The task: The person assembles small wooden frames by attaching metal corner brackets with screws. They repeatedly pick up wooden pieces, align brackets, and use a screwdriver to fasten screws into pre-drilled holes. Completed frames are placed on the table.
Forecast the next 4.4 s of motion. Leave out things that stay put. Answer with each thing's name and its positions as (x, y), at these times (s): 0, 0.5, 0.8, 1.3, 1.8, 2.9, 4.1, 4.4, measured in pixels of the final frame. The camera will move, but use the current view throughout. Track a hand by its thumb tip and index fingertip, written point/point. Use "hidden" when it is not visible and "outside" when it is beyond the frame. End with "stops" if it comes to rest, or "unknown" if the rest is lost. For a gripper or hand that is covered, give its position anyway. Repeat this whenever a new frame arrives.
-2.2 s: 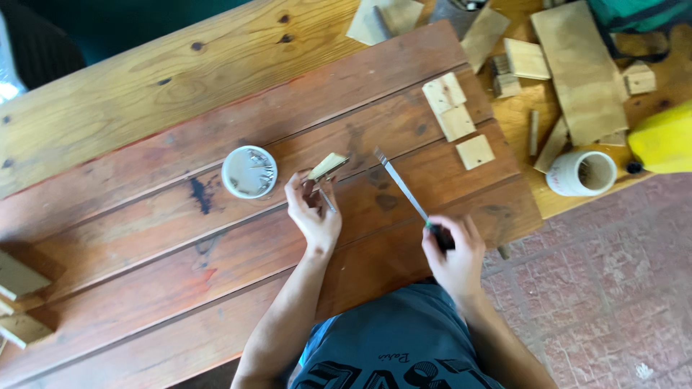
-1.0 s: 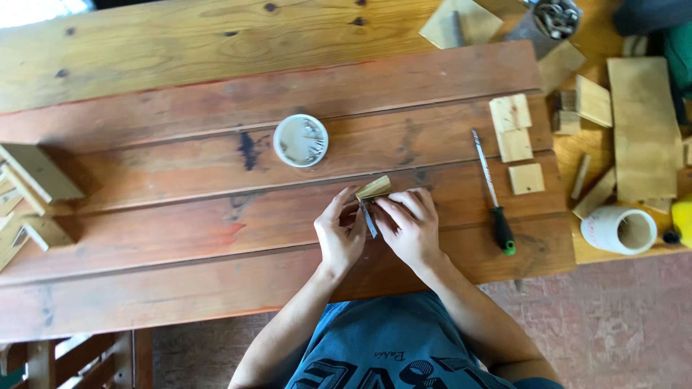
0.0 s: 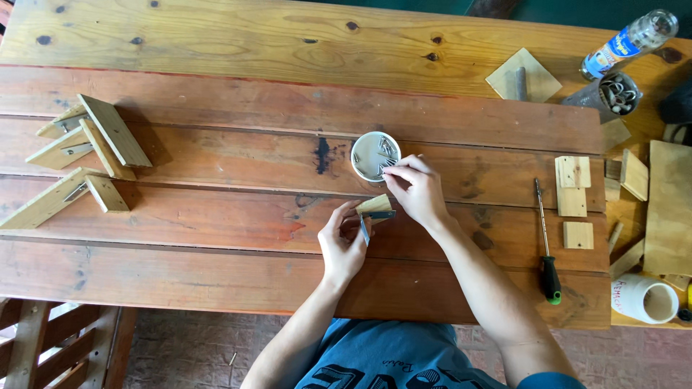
small square wooden block with holes: (374, 205) (378, 204) (389, 214) (399, 238) (397, 236) (398, 241) (508, 274) (578, 271)
metal corner bracket: (367, 219) (370, 219) (379, 224) (389, 237) (399, 242) (398, 195) (407, 198) (407, 198)
left hand: (367, 219)/(358, 201) (372, 217)/(364, 200) (380, 222)/(376, 204) (389, 242)/(383, 222) (389, 247)/(397, 236) (377, 214)/(377, 204) (492, 278)/(498, 272) (561, 267)/(567, 262)
right hand: (386, 173)/(384, 173) (392, 200)/(393, 188) (400, 230)/(398, 217) (408, 252)/(408, 240) (409, 250)/(408, 240) (417, 217)/(422, 211) (501, 293)/(521, 289) (567, 286)/(589, 294)

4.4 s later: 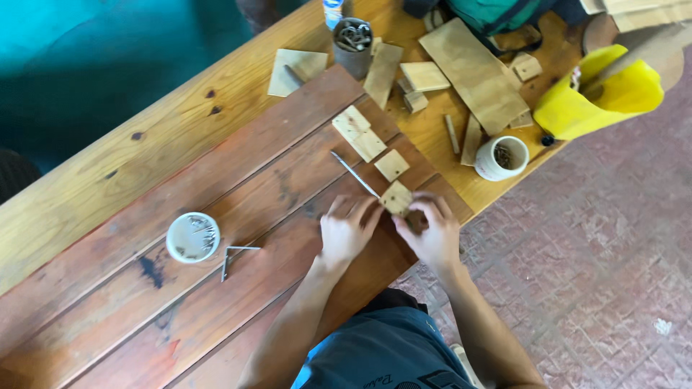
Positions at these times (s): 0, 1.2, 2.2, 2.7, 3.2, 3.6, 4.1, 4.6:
small square wooden block with holes: (397, 198) (407, 186) (407, 186) (407, 186) hidden hidden hidden hidden
metal corner bracket: (230, 252) (230, 252) (223, 253) (202, 284) outside outside outside outside
left hand: (378, 207)/(376, 202) (350, 216)/(348, 215) (218, 283)/(212, 281) (200, 316)/(198, 319) outside outside outside outside
right hand: (394, 217)/(409, 211) (386, 204)/(391, 199) (252, 249)/(253, 247) (236, 279)/(233, 280) outside outside outside outside

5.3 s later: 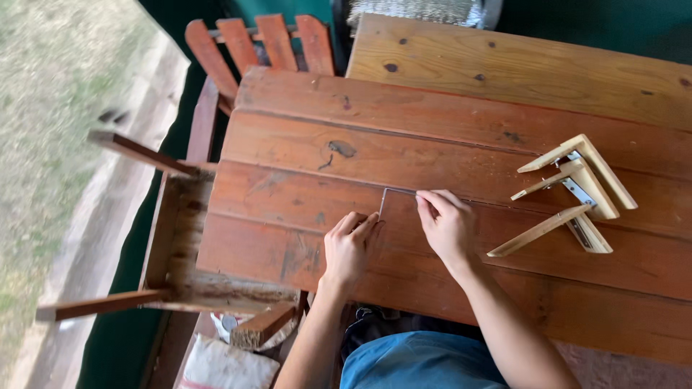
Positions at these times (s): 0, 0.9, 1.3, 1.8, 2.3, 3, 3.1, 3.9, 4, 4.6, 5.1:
metal corner bracket: (387, 192) (387, 152) stops
L-shaped wooden frame with bracket: (557, 225) (557, 225) (557, 225) (557, 225) (557, 225) (577, 218) (573, 216) (630, 236) (641, 240) outside outside
left hand: (379, 221)/(377, 217) (382, 179)/(380, 173) (382, 180)/(376, 172) (425, 241)/(418, 235) (489, 283)/(485, 286) (559, 243)/(558, 207) (558, 237)/(557, 205) (614, 245)/(621, 220) (627, 251)/(640, 220) outside outside
right hand: (422, 195)/(419, 194) (417, 152)/(413, 150) (413, 160)/(416, 149) (447, 256)/(440, 253) (569, 277)/(581, 273) (577, 238)/(600, 217) (575, 233)/(593, 214) (644, 249)/(656, 245) (655, 255)/(666, 251) outside outside

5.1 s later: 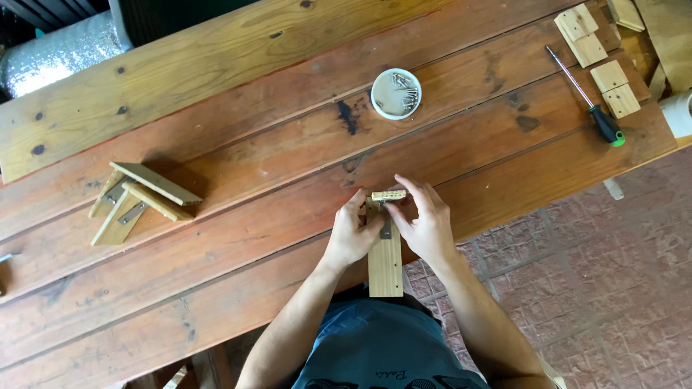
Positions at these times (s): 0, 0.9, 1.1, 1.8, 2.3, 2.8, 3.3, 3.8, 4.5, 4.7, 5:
screwdriver with black and green handle: (585, 96) (585, 96) (585, 96) (585, 96) (585, 96) (585, 96) (590, 102) (576, 109) (497, 187) (484, 191) (480, 191)
L-shaped wooden frame with bracket: (385, 240) (433, 201) (486, 188) (529, 178) (523, 176) (514, 177) (519, 170) (494, 175) (442, 172) stops
left hand: (384, 213)/(383, 199) (422, 180)/(420, 169) (470, 169)/(465, 162) (515, 152)/(512, 138) (516, 145)/(512, 130) (517, 149)/(514, 134) (522, 143)/(515, 126) (493, 152)/(484, 134) (429, 147)/(422, 136) (432, 151)/(426, 135) (433, 153)/(427, 138)
right hand: (388, 201)/(396, 176) (435, 155)/(445, 146) (490, 143)/(502, 138) (540, 132)/(547, 119) (530, 132)/(539, 114) (543, 136)/(555, 116) (615, 124)/(635, 111) (601, 132)/(610, 117) (533, 204)/(525, 189) (517, 209)/(509, 194) (510, 209)/(504, 195)

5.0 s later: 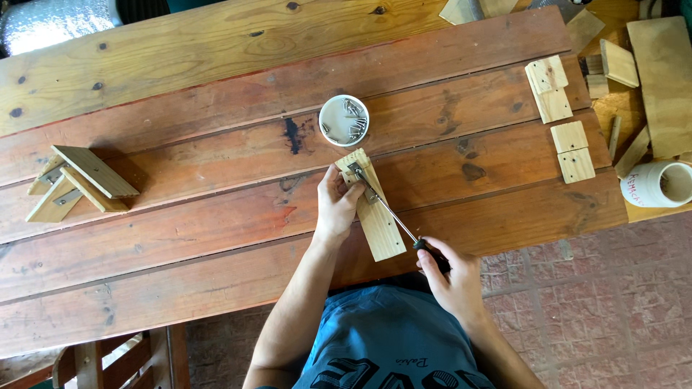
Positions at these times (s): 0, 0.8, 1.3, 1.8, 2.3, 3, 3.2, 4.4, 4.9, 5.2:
left hand: (362, 183)/(358, 168) (366, 185)/(361, 167) (366, 182)/(355, 187) (362, 185)/(360, 157) (361, 181)/(355, 159) (356, 180)/(343, 158) (355, 180)/(346, 158) stops
right hand: (420, 256)/(422, 239) (431, 253)/(422, 240) (418, 249)/(418, 239) (406, 256)/(410, 246) (414, 251)/(412, 244) (416, 250)/(413, 256) (410, 251)/(413, 243) (414, 253)/(410, 246) (411, 250)/(419, 236) (412, 251)/(408, 247)

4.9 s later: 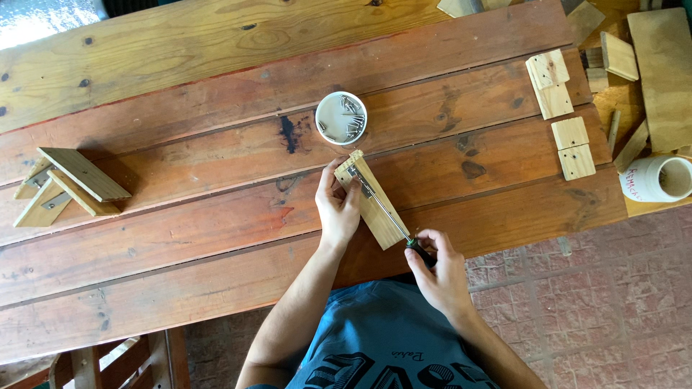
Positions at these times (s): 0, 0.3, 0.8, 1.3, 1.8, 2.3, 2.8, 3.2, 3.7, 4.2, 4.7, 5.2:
screwdriver with black and green handle: (397, 226) (396, 226) (396, 225) (396, 225) (397, 226) (397, 224) (398, 222) (396, 224) (398, 224) (398, 226) (418, 228) (519, 170)
L-shaped wooden frame with bracket: (372, 202) (373, 201) (372, 202) (372, 202) (372, 201) (373, 200) (372, 199) (373, 199) (374, 199) (373, 199) (375, 199) (394, 205)
left hand: (352, 181)/(345, 161) (352, 182)/(344, 162) (351, 182)/(345, 162) (356, 179)/(349, 162) (356, 179)/(349, 161) (357, 178)/(350, 158) (357, 175)/(351, 157) (357, 176)/(352, 155) (358, 177)/(353, 157) (356, 178)/(353, 157) (358, 175)/(353, 158) (378, 177)/(371, 159)
right hand: (411, 249)/(419, 235) (412, 250)/(407, 246) (415, 249)/(410, 237) (408, 251)/(410, 238) (412, 251)/(409, 237) (411, 250)/(412, 237) (411, 248)/(412, 234) (416, 247)/(406, 238) (410, 249)/(409, 235) (408, 253)/(407, 233) (426, 254)/(426, 237) (520, 199)/(527, 186)

